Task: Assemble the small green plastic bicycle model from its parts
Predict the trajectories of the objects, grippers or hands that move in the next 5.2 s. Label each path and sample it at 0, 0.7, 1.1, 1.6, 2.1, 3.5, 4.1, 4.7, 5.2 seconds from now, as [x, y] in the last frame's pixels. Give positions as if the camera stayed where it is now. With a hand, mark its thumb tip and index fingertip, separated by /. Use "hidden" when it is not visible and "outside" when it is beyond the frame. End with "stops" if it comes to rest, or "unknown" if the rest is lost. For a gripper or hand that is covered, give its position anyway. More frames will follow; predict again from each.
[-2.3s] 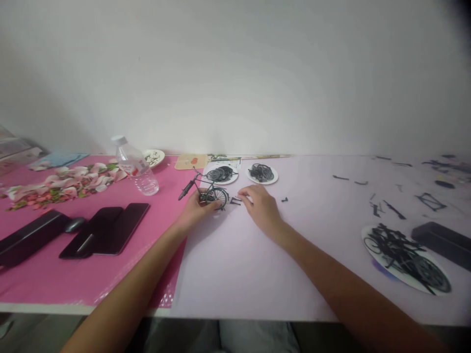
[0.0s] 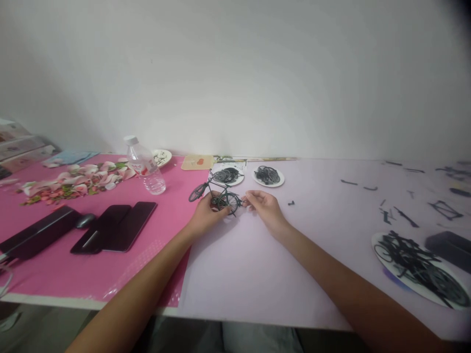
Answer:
right hand: [247, 192]/[246, 195] [247, 193]/[248, 195] [246, 193]/[247, 195] [247, 193]/[252, 193] [246, 194]/[251, 195] [240, 209]/[238, 203] [238, 210]/[235, 211] [242, 197]/[243, 198] [242, 197]/[244, 198]

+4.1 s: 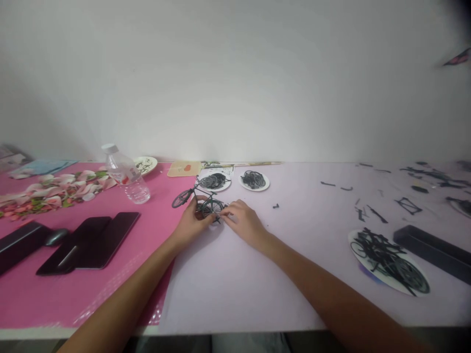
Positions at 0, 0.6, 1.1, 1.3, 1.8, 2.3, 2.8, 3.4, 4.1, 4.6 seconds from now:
right hand: [223, 216]/[220, 217] [226, 203]/[228, 204] [226, 202]/[229, 203] [226, 202]/[229, 204] [226, 204]/[228, 205] [226, 204]/[227, 205] [226, 204]/[226, 205] [226, 203]/[226, 205] [225, 205]/[229, 205] [224, 207]/[231, 206]

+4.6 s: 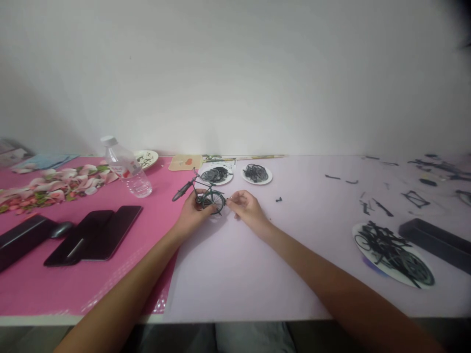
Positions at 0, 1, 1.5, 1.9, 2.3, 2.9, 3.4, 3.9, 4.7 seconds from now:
left hand: [218, 205]/[209, 194] [217, 205]/[206, 193] [218, 206]/[208, 194] [219, 206]/[212, 197] [219, 206]/[213, 196] [219, 207]/[213, 197] [219, 209]/[218, 202] [220, 208]/[215, 199] [212, 199]/[204, 192]
right hand: [227, 201]/[234, 199] [228, 210]/[221, 207] [225, 211]/[222, 209] [223, 210]/[221, 208] [225, 206]/[224, 206] [225, 206]/[224, 206] [229, 201]/[225, 200] [274, 216]/[272, 220] [265, 213]/[270, 219]

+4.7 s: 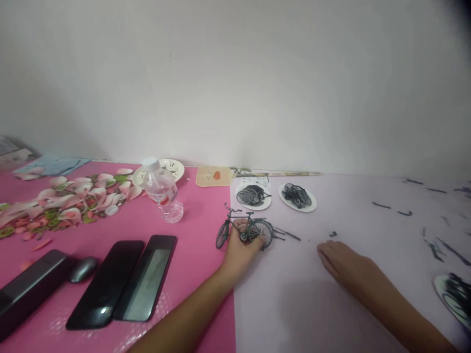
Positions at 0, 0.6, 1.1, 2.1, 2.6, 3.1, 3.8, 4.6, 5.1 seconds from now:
small green bicycle model: [244, 229] [244, 229] [247, 225] [253, 231] [254, 232] stops
left hand: [264, 238]/[249, 224] [260, 236]/[245, 222] [266, 233]/[249, 219] [273, 242]/[258, 226] [275, 243]/[259, 226] [276, 245]/[261, 227] [278, 247]/[261, 226] [279, 250]/[264, 231] [286, 259]/[263, 228]
right hand: [324, 256]/[328, 263] [289, 228]/[287, 230] [330, 217]/[330, 217] [282, 250]/[280, 250] [283, 249]/[282, 249] [286, 246]/[286, 247] stops

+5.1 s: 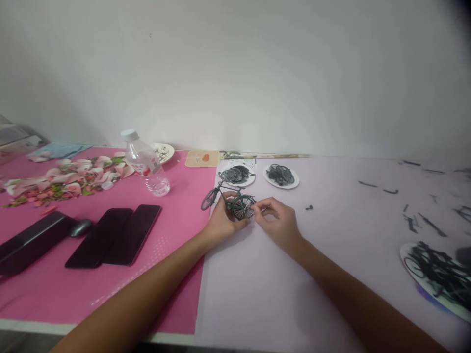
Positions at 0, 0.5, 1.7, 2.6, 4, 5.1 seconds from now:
right hand: [255, 209]/[255, 209] [255, 210]/[254, 210] [254, 214]/[253, 213] [254, 213]/[253, 216] stops

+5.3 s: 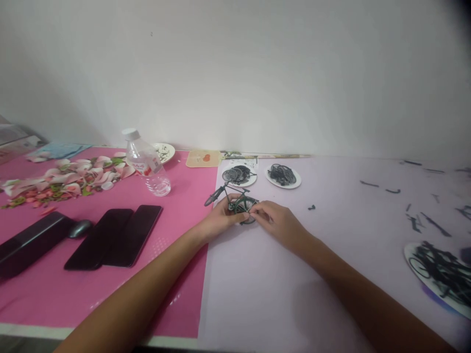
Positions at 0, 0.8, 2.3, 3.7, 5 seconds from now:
right hand: [255, 214]/[252, 216] [256, 215]/[251, 219] [255, 217]/[253, 217] [255, 214]/[254, 217] [247, 231]/[244, 234]

